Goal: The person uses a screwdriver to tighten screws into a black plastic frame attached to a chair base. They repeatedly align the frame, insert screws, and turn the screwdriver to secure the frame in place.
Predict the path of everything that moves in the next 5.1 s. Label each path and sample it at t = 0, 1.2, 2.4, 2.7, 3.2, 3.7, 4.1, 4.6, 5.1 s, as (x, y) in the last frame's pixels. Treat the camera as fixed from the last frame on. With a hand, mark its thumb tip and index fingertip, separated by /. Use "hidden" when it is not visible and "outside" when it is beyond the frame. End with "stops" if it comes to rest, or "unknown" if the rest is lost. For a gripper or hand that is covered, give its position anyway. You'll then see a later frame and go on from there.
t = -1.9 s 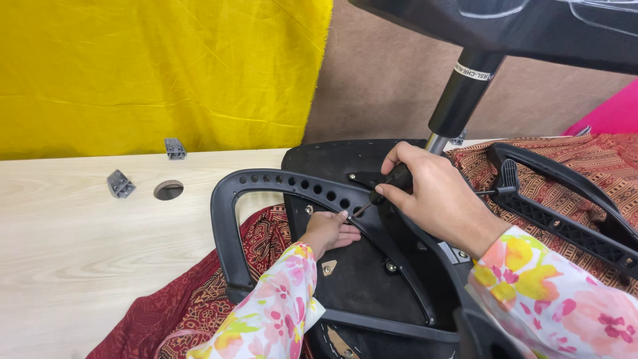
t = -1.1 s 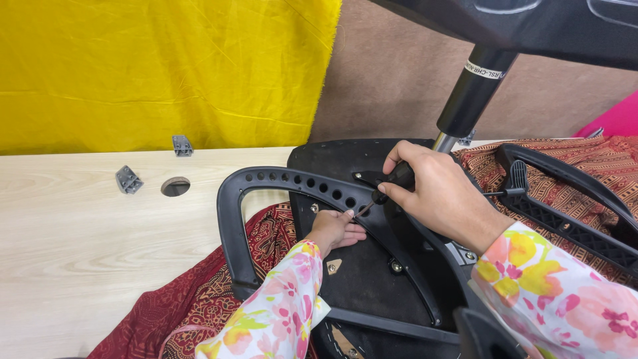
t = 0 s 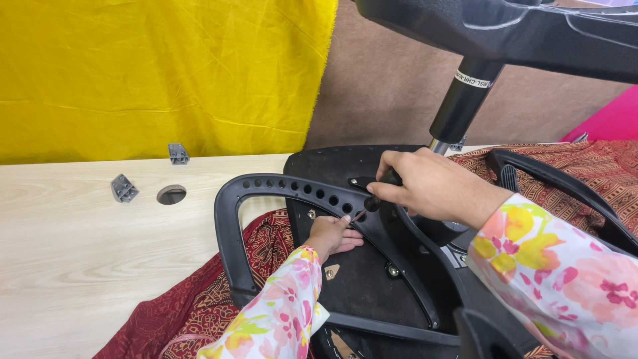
black-handled screwdriver: (379, 194) (368, 189) (375, 190) (370, 193) (371, 194) (372, 191) (370, 190) (366, 190) (364, 189)
right hand: (370, 190)/(389, 182) (362, 165)/(372, 167) (372, 159)/(374, 163) (371, 171)/(366, 161) (371, 176)/(361, 150) (374, 169)/(370, 156) (365, 164)/(362, 163) (368, 170)/(358, 161) (362, 166)/(351, 152)

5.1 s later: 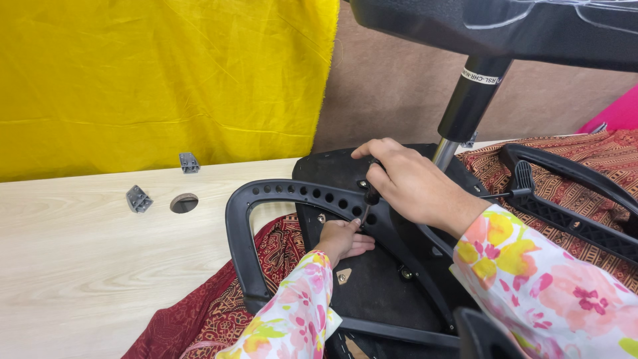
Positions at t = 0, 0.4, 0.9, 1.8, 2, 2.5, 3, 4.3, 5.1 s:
right hand: (371, 167)/(359, 152) (371, 164)/(369, 159) (366, 166)/(362, 164) (372, 170)/(370, 163) (374, 167)/(368, 150) (370, 175)/(369, 164) (377, 168)/(380, 167) (383, 168)/(390, 167) (380, 170)/(369, 150)

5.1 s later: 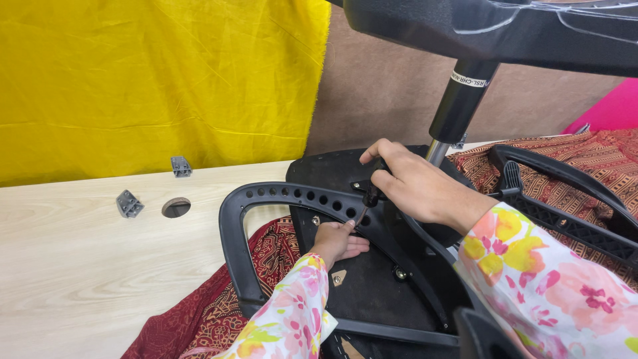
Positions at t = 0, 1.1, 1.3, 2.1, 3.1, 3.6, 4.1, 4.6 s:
black-handled screwdriver: (374, 192) (376, 194) (375, 196) (383, 197) (388, 200) (386, 197) (388, 198) (406, 222)
right hand: (372, 172)/(361, 153) (381, 189)/(376, 164) (368, 188)/(374, 168) (382, 193)/(385, 167) (387, 183)/(397, 183) (383, 192)/(389, 182) (393, 197)/(390, 178) (410, 228)/(423, 220)

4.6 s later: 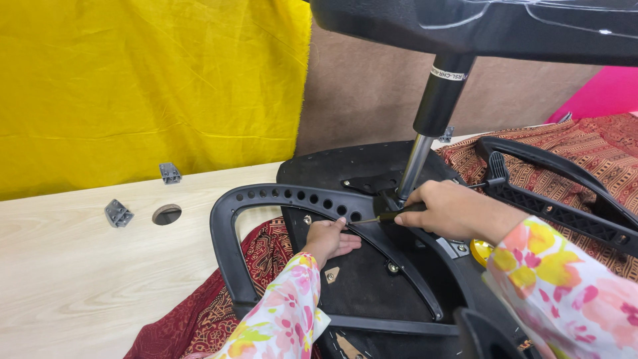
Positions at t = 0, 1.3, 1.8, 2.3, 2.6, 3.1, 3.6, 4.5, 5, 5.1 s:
black-handled screwdriver: (395, 215) (506, 225) (522, 208) (356, 187) (324, 189) (313, 174) (296, 159) stops
black plastic armrest frame with round holes: (369, 222) (367, 228) (367, 226) (345, 201) (345, 201) (345, 201) (329, 209) (333, 208) stops
small silver screw: hidden hidden (490, 235) (318, 222) (291, 218) (278, 197) (275, 196) (286, 200) stops
left hand: (342, 217)/(347, 227) (346, 223)/(346, 233) (350, 222)/(349, 238) (311, 223)/(323, 224) (280, 217)/(288, 214) (273, 196)/(276, 195) (276, 195)/(274, 196) (284, 195)/(283, 202) stops
right hand: (398, 221)/(411, 213) (503, 256)/(517, 243) (490, 235)/(502, 236) (324, 216)/(335, 218) (298, 216)/(302, 219) (287, 193)/(294, 194) (296, 187)/(302, 183) stops

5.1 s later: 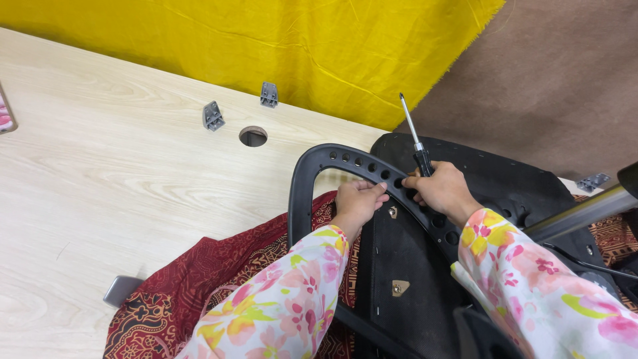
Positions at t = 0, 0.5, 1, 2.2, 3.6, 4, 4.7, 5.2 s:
black-handled screwdriver: (420, 151) (419, 152) (418, 154) (428, 161) (422, 157) (417, 155) (415, 150) (409, 148)
black plastic armrest frame with round holes: (437, 224) (437, 225) (439, 227) (460, 245) stops
right hand: (405, 182)/(415, 186) (405, 182)/(413, 185) (403, 183)/(411, 186) (437, 156)/(446, 143) (427, 151)/(438, 135) (417, 136)/(436, 125) (413, 123)/(413, 93) (411, 124)/(405, 112)

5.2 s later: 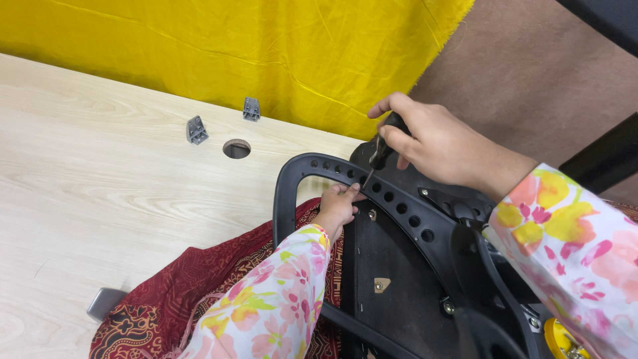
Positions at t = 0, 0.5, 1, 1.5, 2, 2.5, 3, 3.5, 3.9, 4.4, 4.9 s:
black-handled screwdriver: (382, 153) (381, 155) (386, 156) (386, 160) (387, 160) (390, 160) (389, 158) (389, 161) (392, 164) stops
right hand: (382, 131)/(377, 120) (387, 136)/(385, 129) (386, 137)/(393, 138) (379, 142)/(386, 136) (384, 140)/(391, 137) (392, 140)/(396, 133) (389, 135)/(394, 131) (399, 141)/(407, 138) (397, 140)/(394, 131) (397, 159)/(393, 141) (398, 145)/(407, 145)

